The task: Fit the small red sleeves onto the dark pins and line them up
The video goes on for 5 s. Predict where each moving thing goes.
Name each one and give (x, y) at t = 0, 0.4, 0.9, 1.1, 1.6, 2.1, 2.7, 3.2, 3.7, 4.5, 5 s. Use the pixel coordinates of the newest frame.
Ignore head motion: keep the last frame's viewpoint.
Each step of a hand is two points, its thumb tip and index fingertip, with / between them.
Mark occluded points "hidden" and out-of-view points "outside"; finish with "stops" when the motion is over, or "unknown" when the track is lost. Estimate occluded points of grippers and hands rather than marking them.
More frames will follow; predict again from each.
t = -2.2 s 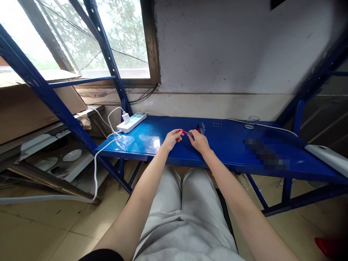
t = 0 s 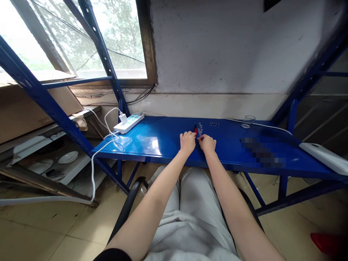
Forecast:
red sleeve: (195, 136) (193, 133) (194, 132) (194, 132) (196, 134) (195, 136) (189, 131) (168, 127) (165, 130) stops
translucent gray pin: (199, 137) (198, 135) (198, 136) (197, 136) (198, 137) (196, 137) (190, 132) (168, 128) (166, 132) stops
left hand: (194, 136)/(197, 135) (190, 133)/(192, 132) (190, 132)/(192, 131) (191, 132)/(192, 131) (194, 133)/(196, 133) (191, 132)/(192, 131) (190, 134)/(189, 128) (169, 131)/(169, 125) (167, 133)/(166, 132) (168, 133)/(165, 133) (185, 133)/(187, 125)
right hand: (199, 138)/(200, 140) (199, 136)/(200, 137) (198, 137)/(198, 139) (198, 138)/(198, 139) (196, 136)/(197, 139) (193, 136)/(193, 137) (191, 137)/(190, 132) (190, 137)/(190, 132) (195, 133)/(194, 129) (207, 130)/(208, 126) (204, 136)/(203, 137)

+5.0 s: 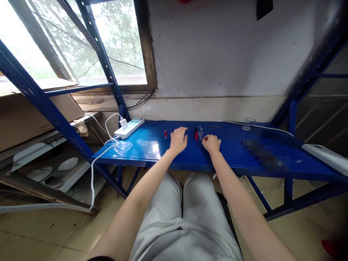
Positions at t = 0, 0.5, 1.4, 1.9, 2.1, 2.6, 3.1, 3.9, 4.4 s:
red sleeve: (196, 136) (196, 136) (194, 137) (190, 136) (190, 135) (191, 135) (191, 138) (192, 139) (170, 133)
translucent gray pin: hidden (201, 137) (199, 138) (198, 137) (195, 137) (194, 138) (193, 140) (193, 140) (170, 136)
left hand: (185, 137)/(187, 129) (193, 139)/(196, 137) (194, 139)/(192, 139) (186, 137)/(187, 136) (185, 138)/(186, 136) (188, 137)/(191, 131) (189, 138)/(191, 135) (189, 138)/(190, 137) (169, 130)/(171, 131)
right hand: (205, 140)/(203, 141) (202, 140)/(202, 141) (200, 139)/(202, 141) (198, 139)/(199, 141) (197, 140)/(197, 141) (196, 140)/(196, 141) (193, 140)/(194, 141) stops

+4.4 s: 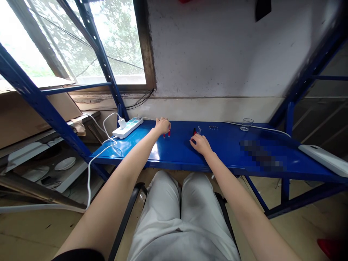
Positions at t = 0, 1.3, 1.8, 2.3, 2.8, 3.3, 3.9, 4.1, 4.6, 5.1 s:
red sleeve: (195, 134) (195, 134) (195, 134) (195, 134) (195, 134) (191, 136) (185, 135) stops
translucent gray pin: hidden hidden hidden (199, 134) (199, 134) (199, 134) (199, 134) (199, 134) (191, 134) (191, 135)
left hand: (168, 130)/(169, 131) (166, 131)/(167, 131) (169, 130)/(169, 128) (190, 137)/(195, 129) (193, 137)/(196, 132) (188, 135)/(188, 135) (182, 136)/(182, 136) stops
right hand: (191, 140)/(191, 141) (191, 140)/(191, 142) (193, 138)/(193, 140) (203, 136)/(202, 136) (199, 139)/(198, 140) (199, 140)/(197, 139) (197, 140)/(196, 138) (197, 140)/(196, 138) (195, 136)/(194, 137) (195, 135)/(193, 137)

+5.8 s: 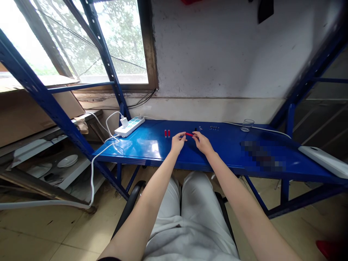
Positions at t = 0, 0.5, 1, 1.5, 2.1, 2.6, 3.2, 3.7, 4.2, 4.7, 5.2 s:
red sleeve: (189, 134) (192, 135) (192, 135) (179, 133) (172, 133) stops
black sleeve: hidden hidden hidden hidden hidden hidden hidden hidden (196, 133) (196, 132) (187, 134)
translucent gray pin: (191, 135) (193, 136) (193, 136) (179, 135) (172, 136) stops
left hand: (185, 136)/(186, 133) (190, 135)/(190, 133) (189, 134)/(191, 133) (177, 131)/(179, 131) (173, 131)/(172, 131) (170, 130)/(172, 131) (171, 130)/(173, 131) (177, 126)/(179, 125) (194, 138)/(197, 129) (194, 134)/(196, 133) (186, 134)/(185, 134)
right hand: (194, 137)/(191, 133) (193, 139)/(191, 134) (192, 139)/(190, 133) (192, 139)/(190, 133) (192, 139)/(190, 134) (193, 139)/(190, 134) (193, 139)/(191, 133) (202, 136)/(200, 134) (203, 139)/(201, 137) (199, 139)/(197, 137) (195, 137)/(197, 135)

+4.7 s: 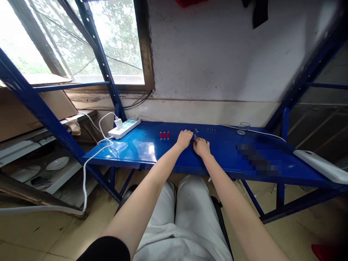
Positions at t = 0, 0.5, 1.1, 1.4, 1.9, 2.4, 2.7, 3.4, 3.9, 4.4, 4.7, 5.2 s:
black sleeve: (192, 136) (182, 137) (182, 137) (182, 137) (181, 137) (179, 136) (180, 137) (183, 137) (183, 137) (184, 139) (185, 139) (180, 133)
translucent gray pin: (196, 136) (196, 136) (196, 136) (191, 133) (187, 137) (186, 136) (185, 137) (186, 138) (185, 137) (186, 139) (187, 140) (180, 136)
left hand: (190, 137)/(192, 136) (181, 137)/(180, 138) (180, 138)/(179, 138) (180, 138)/(178, 138) (179, 138)/(177, 138) (176, 137)/(176, 137) (176, 137)/(175, 137) (181, 138)/(182, 134) (180, 136)/(181, 134) (182, 137)/(182, 136) (183, 137)/(183, 136) (179, 131)/(180, 130)
right hand: (195, 142)/(193, 140) (191, 141)/(193, 138) (190, 140)/(193, 137) (192, 138)/(191, 138) (191, 138)/(190, 138) (191, 139)/(189, 138) (190, 139)/(188, 138) (190, 139)/(188, 136) (189, 140)/(186, 135) (190, 141)/(185, 135) (191, 141)/(186, 135) (189, 140)/(189, 132)

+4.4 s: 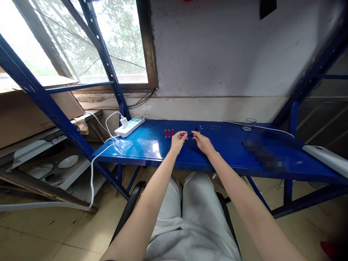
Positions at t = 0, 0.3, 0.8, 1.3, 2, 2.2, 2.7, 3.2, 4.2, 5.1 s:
black sleeve: (190, 136) (191, 135) (185, 130) (178, 133) stops
black sleeve: (196, 129) (196, 129) (196, 129) (196, 129) (196, 129) (196, 129) (196, 129) (196, 129) (192, 132) (189, 133)
translucent gray pin: (191, 136) (192, 136) (185, 132) (177, 136) (177, 136) (177, 136) (177, 135) (177, 135) hidden hidden
left hand: (187, 134)/(187, 133) (188, 134)/(188, 133) (184, 128)/(185, 127) (177, 130)/(178, 130) (175, 130)/(178, 130) (176, 130)/(179, 130) (180, 128)/(181, 126) (196, 133)/(198, 123) (189, 133)/(189, 133) (186, 134)/(186, 133)
right hand: (195, 138)/(191, 132) (196, 138)/(191, 132) (194, 137)/(194, 128) (195, 137)/(194, 130) (196, 137)/(194, 130) (196, 138)/(195, 130) (198, 137)/(196, 130) (210, 134)/(209, 130) (196, 136)/(197, 133) (205, 128)/(203, 128)

